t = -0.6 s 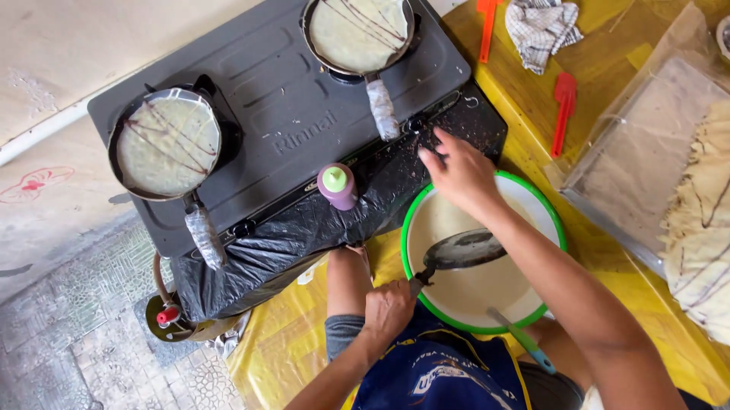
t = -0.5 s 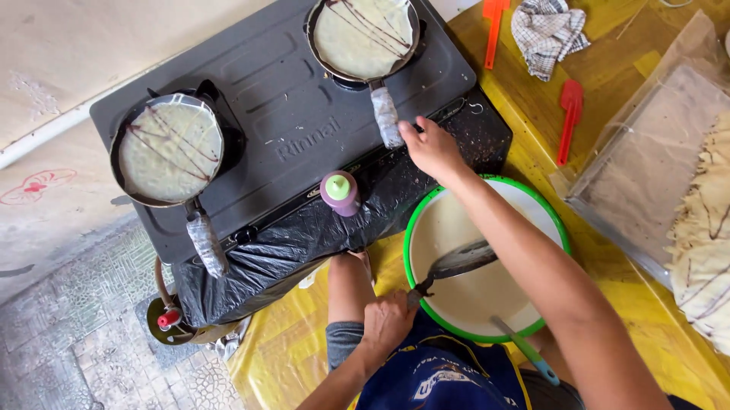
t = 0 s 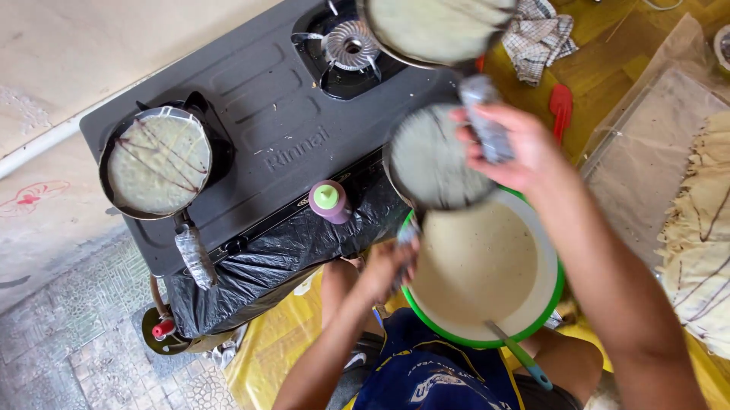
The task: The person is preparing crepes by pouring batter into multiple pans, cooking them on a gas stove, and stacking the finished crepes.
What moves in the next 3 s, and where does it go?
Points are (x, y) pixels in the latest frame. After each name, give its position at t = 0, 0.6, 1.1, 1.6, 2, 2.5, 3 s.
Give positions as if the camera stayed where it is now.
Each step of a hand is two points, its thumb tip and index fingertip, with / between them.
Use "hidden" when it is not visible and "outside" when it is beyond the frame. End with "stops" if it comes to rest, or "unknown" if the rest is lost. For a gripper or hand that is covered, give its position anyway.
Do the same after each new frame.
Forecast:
black crepe pan with wrapped handle: (437, 158) (355, 49) (347, 66) stops
black crepe pan with wrapped handle: (439, 26) (613, 233) outside outside (372, 205) (238, 267) (443, 297)
purple squeeze bottle with green cap: (330, 202) (330, 202) (330, 202) (330, 202) (330, 202) (330, 203) (504, 337)
left hand: (418, 242)/(415, 259) (362, 109)/(377, 129) (412, 284)/(440, 317) (462, 302)/(463, 300) (436, 338)/(429, 313) (275, 368)/(275, 381) (412, 359)/(399, 375)
right hand: (477, 107)/(458, 114) (630, 356)/(597, 330) outside outside (434, 306)/(407, 331) (314, 217)/(341, 181) (480, 344)/(499, 305)

